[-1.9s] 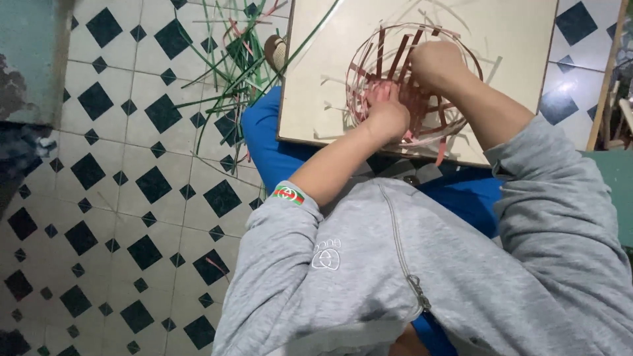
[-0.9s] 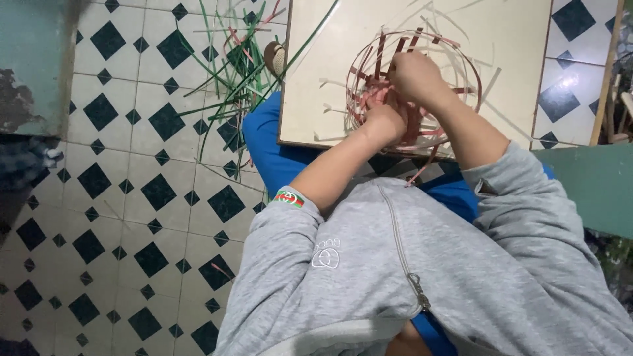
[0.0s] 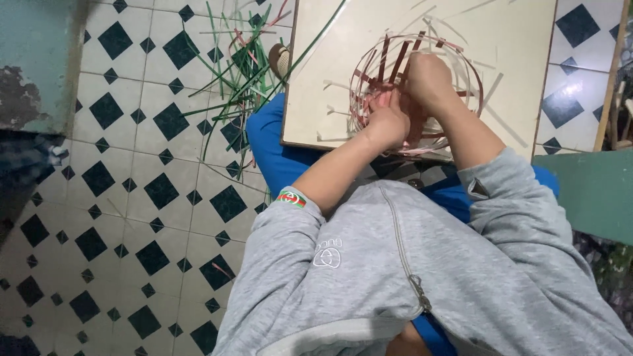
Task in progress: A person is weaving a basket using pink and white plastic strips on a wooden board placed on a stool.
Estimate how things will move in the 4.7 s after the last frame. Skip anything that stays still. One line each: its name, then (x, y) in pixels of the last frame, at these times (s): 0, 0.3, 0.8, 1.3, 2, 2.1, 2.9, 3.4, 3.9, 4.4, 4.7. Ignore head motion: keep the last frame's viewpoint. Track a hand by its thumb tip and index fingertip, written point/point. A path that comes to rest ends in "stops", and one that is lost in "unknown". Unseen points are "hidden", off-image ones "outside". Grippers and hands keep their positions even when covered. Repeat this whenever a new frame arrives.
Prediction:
left hand: (387, 125)/(399, 107) (396, 129)/(399, 105) (396, 132)/(401, 119) (401, 133)/(401, 125) (390, 129)/(397, 130) (394, 130)/(395, 131) (417, 126)/(416, 116) (424, 121)/(423, 110) (409, 112)/(409, 99) (415, 115)/(414, 99) (401, 143)/(399, 114)
right hand: (419, 81)/(414, 78) (407, 77)/(406, 79) (383, 86)/(393, 86) (391, 80)/(399, 85) (407, 82)/(405, 86) (408, 75)/(403, 82) (378, 76)/(388, 82) (368, 89)/(371, 91) (450, 113)/(441, 105) (400, 103)/(387, 93) (384, 82)/(387, 81)

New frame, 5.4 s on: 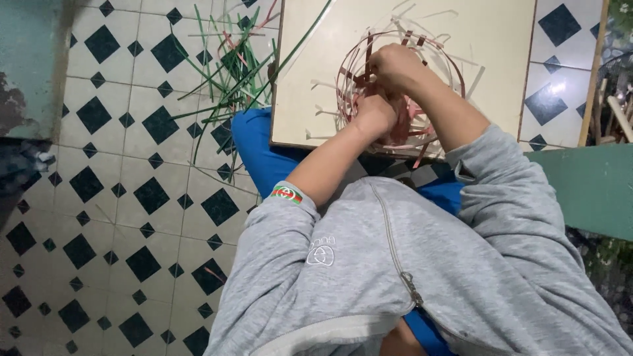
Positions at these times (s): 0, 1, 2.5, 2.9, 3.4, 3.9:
left hand: (383, 122)/(389, 103) (384, 128)/(382, 122) (394, 138)/(390, 122) (404, 151)/(389, 144) (400, 153)/(395, 152) (430, 152)/(423, 133)
right hand: (385, 73)/(385, 79) (363, 77)/(364, 77) (441, 152)/(436, 133) (458, 153)/(450, 138) (432, 147)/(439, 145) (438, 138)/(441, 130)

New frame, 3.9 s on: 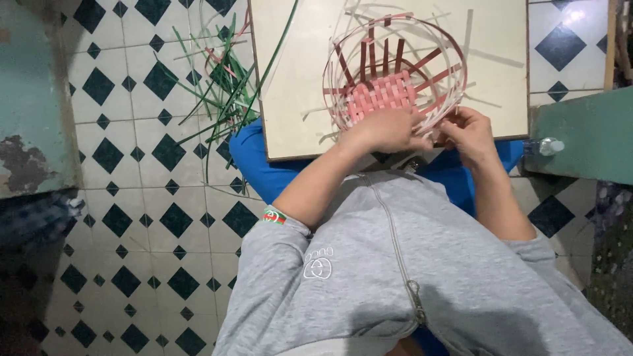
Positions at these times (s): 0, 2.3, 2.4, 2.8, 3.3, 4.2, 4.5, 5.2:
pink and white woven basket: (390, 86) (385, 87) (385, 87) (385, 87) (392, 89) (396, 87) (386, 74) (373, 72)
right hand: (440, 126)/(442, 116) (470, 122)/(467, 114) (468, 122)/(465, 114) (475, 124)/(474, 114) (385, 157)/(372, 130) (334, 130)/(337, 125) (339, 108)/(344, 101) (421, 86)/(432, 47)

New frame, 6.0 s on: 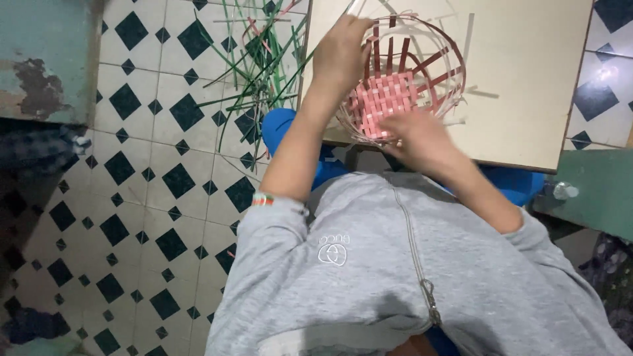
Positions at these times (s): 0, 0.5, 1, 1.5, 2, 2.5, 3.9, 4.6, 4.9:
pink and white woven basket: (396, 85) (428, 95) (426, 94) (425, 89) (427, 86) (422, 83) stops
left hand: (362, 46)/(369, 32) (408, 53)/(410, 54) (448, 136)/(444, 119) (376, 103)/(365, 73) (379, 98)/(364, 58) (434, 106)/(439, 98) (436, 109)/(432, 97) (434, 116)/(427, 96) (432, 135)/(429, 111)
right hand: (388, 142)/(378, 121) (416, 154)/(418, 148) (528, 87)/(526, 82) (483, 105)/(492, 98) (496, 105)/(496, 95) (466, 114)/(472, 104) (461, 119)/(474, 110) (454, 122)/(464, 117) (450, 123)/(462, 119)

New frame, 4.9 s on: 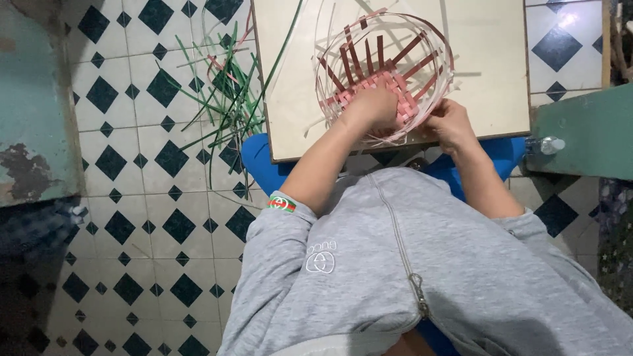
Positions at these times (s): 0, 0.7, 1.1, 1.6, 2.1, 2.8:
left hand: (401, 129)/(393, 106) (401, 118)/(392, 91) (427, 105)/(398, 99) (429, 100)/(398, 99) (422, 105)/(396, 101) (416, 104)/(390, 104)
right hand: (412, 115)/(422, 108) (408, 115)/(418, 110) (407, 112)/(418, 111) (418, 118)/(420, 116) (441, 94)/(442, 93) (428, 32)/(421, 39)

